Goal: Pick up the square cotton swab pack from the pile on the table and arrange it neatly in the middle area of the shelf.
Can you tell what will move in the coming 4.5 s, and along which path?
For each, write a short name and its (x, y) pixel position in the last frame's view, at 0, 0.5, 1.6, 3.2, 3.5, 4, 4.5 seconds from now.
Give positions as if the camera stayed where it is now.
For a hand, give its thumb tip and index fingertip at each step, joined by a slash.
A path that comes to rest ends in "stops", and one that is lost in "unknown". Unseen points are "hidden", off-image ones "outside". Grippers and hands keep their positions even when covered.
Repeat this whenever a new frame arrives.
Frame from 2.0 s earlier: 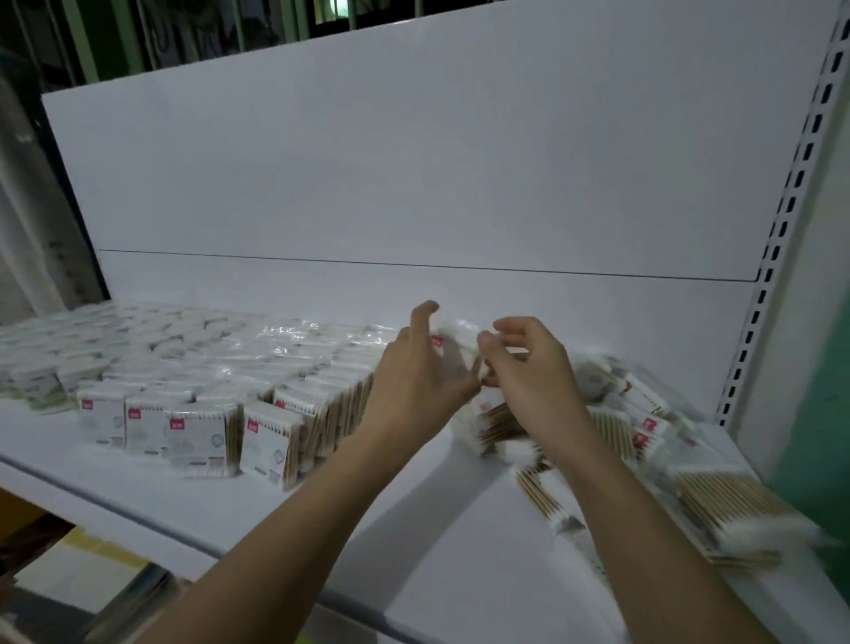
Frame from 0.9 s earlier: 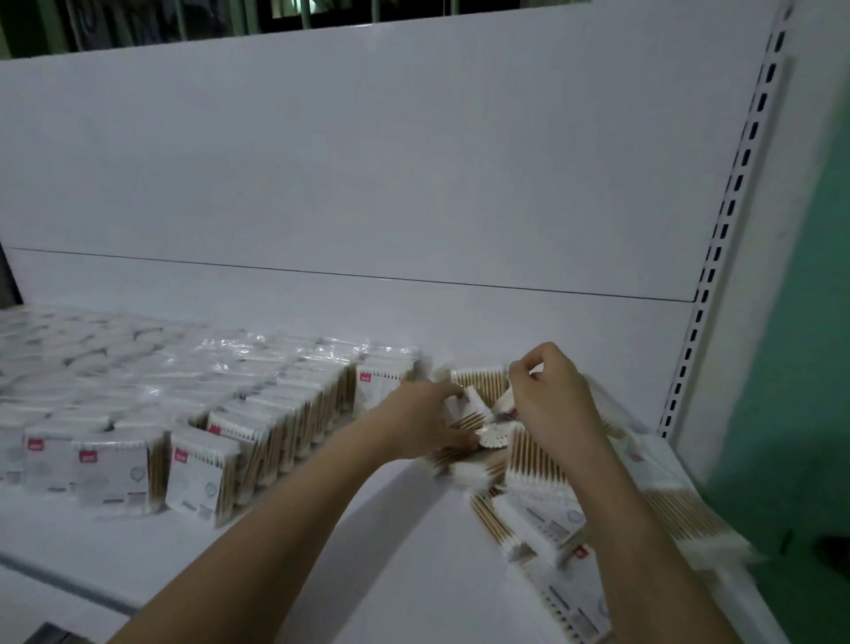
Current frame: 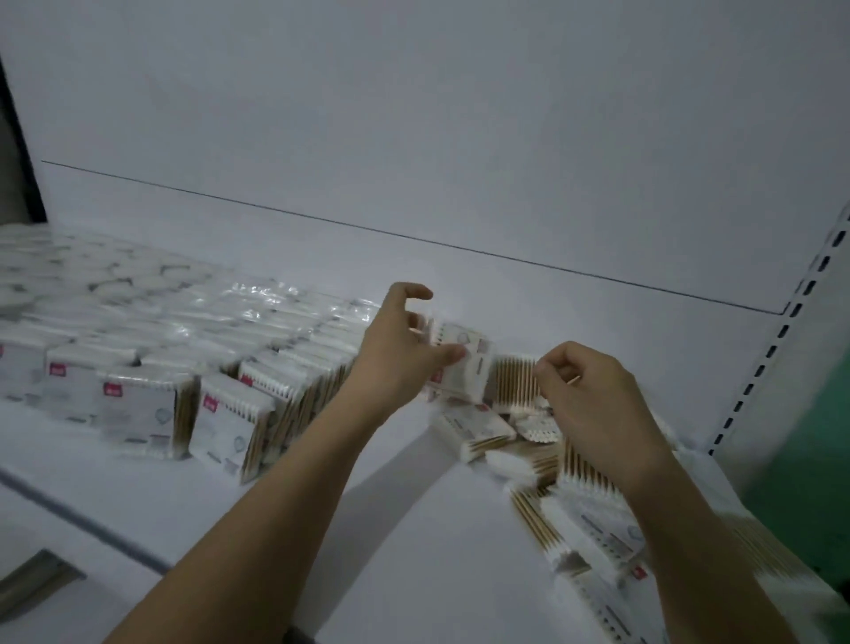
square cotton swab pack: (458, 361) (405, 379) (411, 382) hidden hidden hidden hidden
square cotton swab pack: (587, 474) (587, 474) (602, 432) (388, 377) (391, 395) (390, 388) (390, 388)
square cotton swab pack: (594, 534) (594, 534) (594, 534) (594, 534) (594, 534) (574, 538) (571, 470)
left hand: (464, 345)/(437, 298) (419, 359)/(432, 348) (618, 459)/(607, 396) (391, 366)/(410, 345) (408, 353)/(430, 318) (594, 577)/(597, 512) (535, 413)/(548, 441)
right hand: (544, 363)/(538, 385) (560, 377)/(558, 399) (685, 488)/(678, 493) (671, 486)/(655, 484) (666, 480)/(659, 481) (720, 463)/(685, 480) (711, 459)/(686, 505)

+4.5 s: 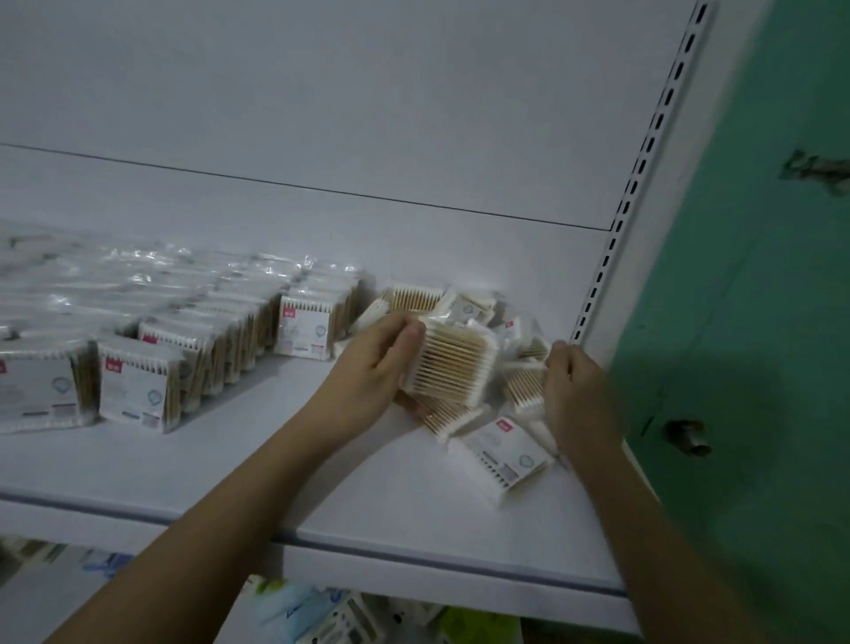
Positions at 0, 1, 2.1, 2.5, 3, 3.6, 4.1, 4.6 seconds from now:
square cotton swab pack: (452, 361) (384, 352) (297, 341) (298, 336) (298, 336) (298, 336) hidden hidden
square cotton swab pack: (501, 455) (501, 455) (501, 455) (501, 455) (525, 453) (454, 500) (322, 368) (293, 351)
left hand: (421, 322)/(435, 344) (360, 371)/(370, 364) (302, 297)/(322, 281) (423, 388)/(433, 391) (539, 481)/(496, 438) (459, 540)/(421, 464) (323, 405)/(310, 368) (287, 332)/(299, 305)
right hand: (559, 343)/(546, 380) (415, 349)/(394, 348) (340, 418)/(339, 428) (519, 399)/(507, 422) (607, 467)/(593, 478) (600, 473)/(586, 474) (486, 430)/(487, 458) (476, 427)/(480, 449)

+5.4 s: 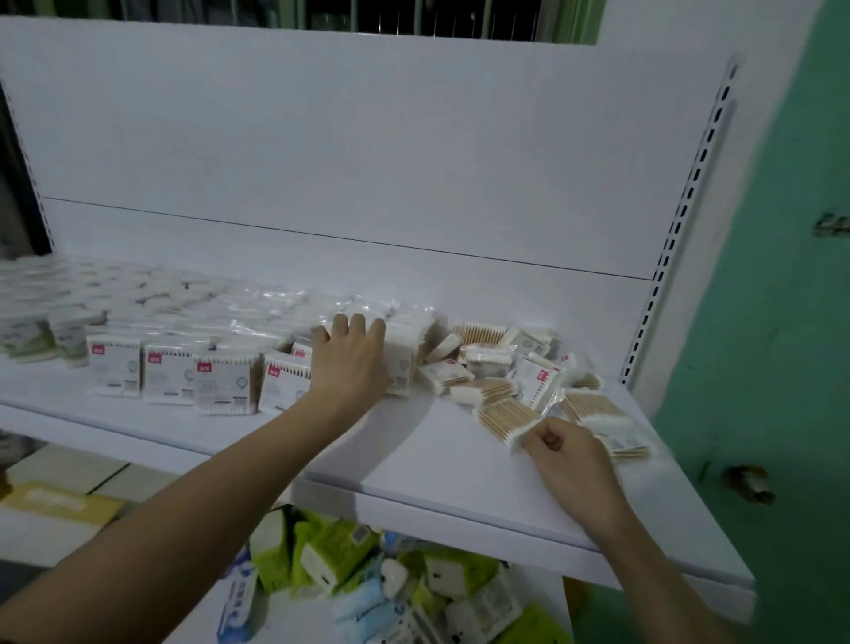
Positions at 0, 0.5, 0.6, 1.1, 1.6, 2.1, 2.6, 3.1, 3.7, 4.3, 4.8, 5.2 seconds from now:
square cotton swab pack: (482, 390) (482, 390) (482, 390) (457, 354) (384, 358) (388, 378) (390, 369) (390, 369) (390, 369) hidden hidden hidden
square cotton swab pack: (509, 421) (509, 421) (509, 421) (509, 421) (509, 421) (509, 421) (509, 421) (511, 394) (403, 423) (387, 383) (383, 370) (383, 370)
left hand: (376, 358)/(373, 328) (426, 379)/(426, 345) (476, 406)/(471, 367) (433, 329)/(437, 328) (379, 347)/(386, 298) (382, 358)/(408, 347) (492, 390)/(495, 369) (499, 385)/(503, 390) (413, 417)/(406, 388) (384, 367)/(405, 353) (463, 353)/(479, 331) (490, 361)/(493, 346)
right hand: (528, 437)/(528, 456) (530, 437)/(532, 456) (531, 436)/(532, 457) (524, 440)/(530, 463) (525, 441)/(536, 467) (529, 437)/(546, 463) (534, 439)/(551, 461) (541, 428)/(543, 449) (541, 433)/(546, 455) (546, 430)/(549, 449) (551, 428)/(547, 448) (544, 429)/(551, 451)

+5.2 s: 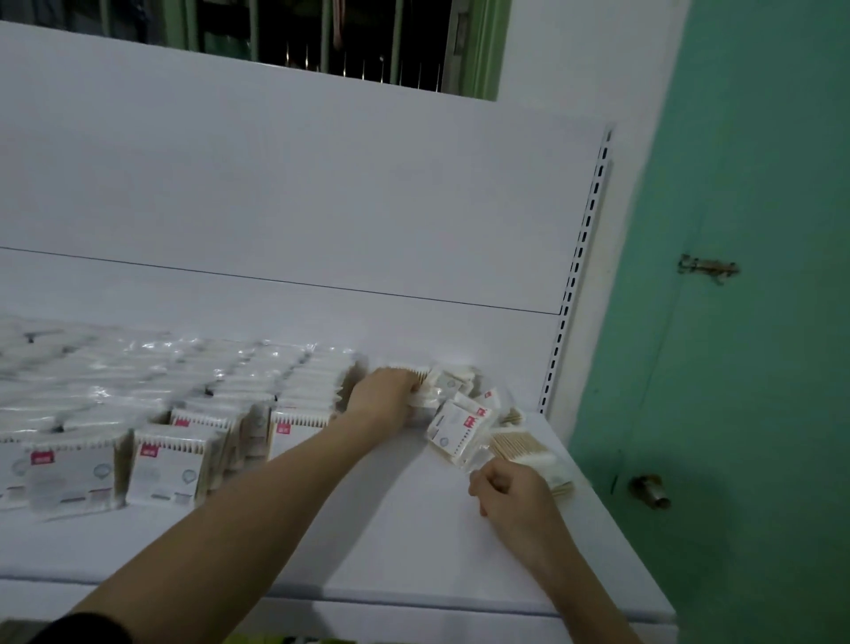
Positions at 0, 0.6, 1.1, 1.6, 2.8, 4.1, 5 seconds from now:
square cotton swab pack: (422, 397) (312, 438) (295, 454) (290, 449) hidden hidden hidden
square cotton swab pack: (458, 426) (458, 426) (458, 426) (463, 423) (293, 440) hidden (296, 445)
square cotton swab pack: (366, 391) (366, 391) (366, 391) (366, 391) (366, 391) (366, 391) (384, 371)
left hand: (415, 405)/(417, 388) (314, 418)/(316, 389) (294, 422)/(313, 378) (448, 436)/(437, 402) (305, 395)/(281, 422) (320, 439)/(266, 414) (382, 397)/(380, 389)
right hand: (473, 477)/(482, 500) (411, 483)/(398, 480) (391, 475)/(377, 466) (515, 432)/(504, 428) (492, 446)/(496, 443) (488, 451)/(483, 451) (425, 393)/(421, 400)

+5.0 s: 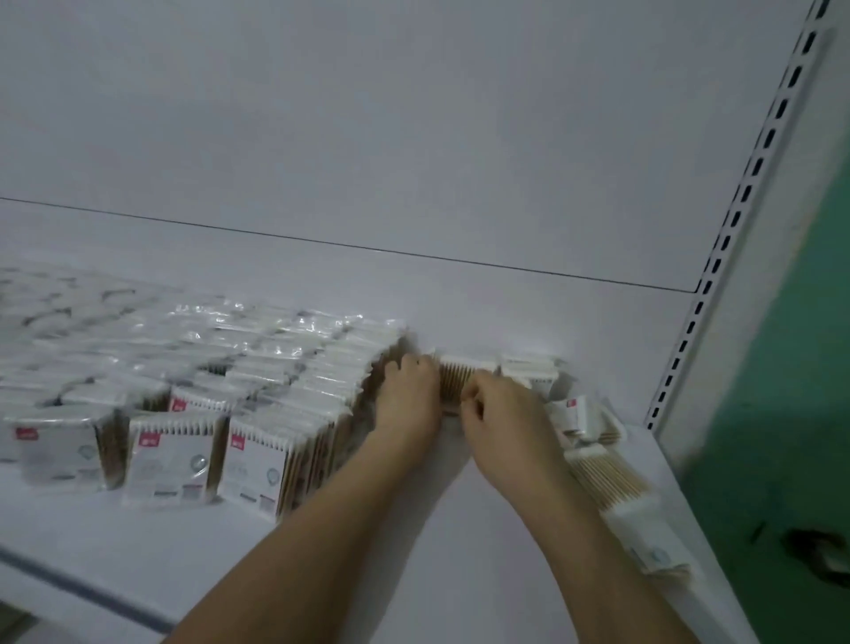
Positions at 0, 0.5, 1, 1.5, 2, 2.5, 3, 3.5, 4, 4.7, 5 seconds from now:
square cotton swab pack: (425, 357) (438, 344) (426, 362) (430, 364) (434, 366) hidden hidden hidden hidden hidden hidden
square cotton swab pack: (400, 422) (400, 422) (400, 422) (400, 422) (432, 423) (429, 342) (414, 393) (426, 383) stops
square cotton swab pack: (462, 380) (462, 380) (462, 380) (462, 380) (462, 380) (462, 380) (462, 380) (462, 380) (467, 383) (466, 345) (462, 343)
left hand: (427, 386)/(426, 376) (421, 334)/(419, 319) (429, 328)/(438, 335) (445, 364)/(445, 333) (450, 441)/(430, 401) (447, 328)/(407, 311) (422, 359)/(438, 336) (423, 358)/(445, 336) (450, 356)/(469, 350) (428, 284)/(456, 275) (446, 329)/(451, 298)
right hand: (470, 394)/(465, 402) (482, 408)/(481, 364) (481, 406)/(480, 359) (479, 374)/(475, 360) (462, 410)/(461, 426) (500, 378)/(497, 395) (499, 377)/(494, 389) (499, 376)/(493, 391) (522, 376)/(513, 387) (483, 369)/(470, 365) (483, 374)/(478, 364)

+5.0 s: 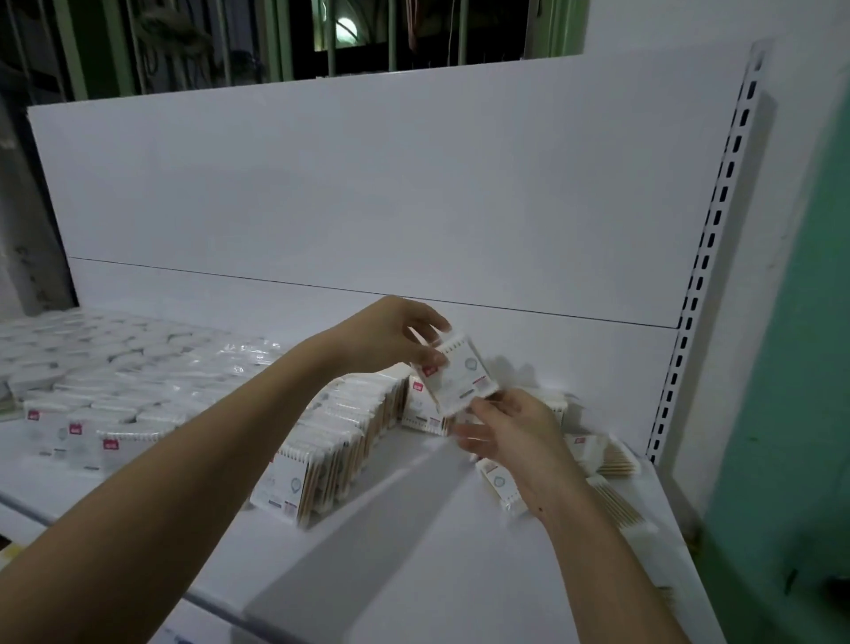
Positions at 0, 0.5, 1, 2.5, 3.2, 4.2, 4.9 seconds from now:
square cotton swab pack: (454, 373) (423, 417) (418, 402) hidden hidden hidden hidden
square cotton swab pack: (482, 429) (482, 429) (497, 431) (414, 426) (412, 423) hidden hidden
square cotton swab pack: (502, 485) (502, 485) (502, 485) (502, 485) (535, 478) (427, 476) (412, 437)
left hand: (442, 361)/(447, 336) (421, 395)/(436, 382) (509, 417)/(494, 402) (416, 399)/(434, 391) (538, 493)/(510, 426) (432, 431)/(444, 406) (400, 401)/(420, 384)
right hand: (475, 401)/(471, 392) (522, 390)/(514, 395) (541, 396)/(534, 391) (529, 403)/(518, 390) (586, 427)/(576, 444) (470, 454)/(456, 459) (443, 523)/(436, 502)

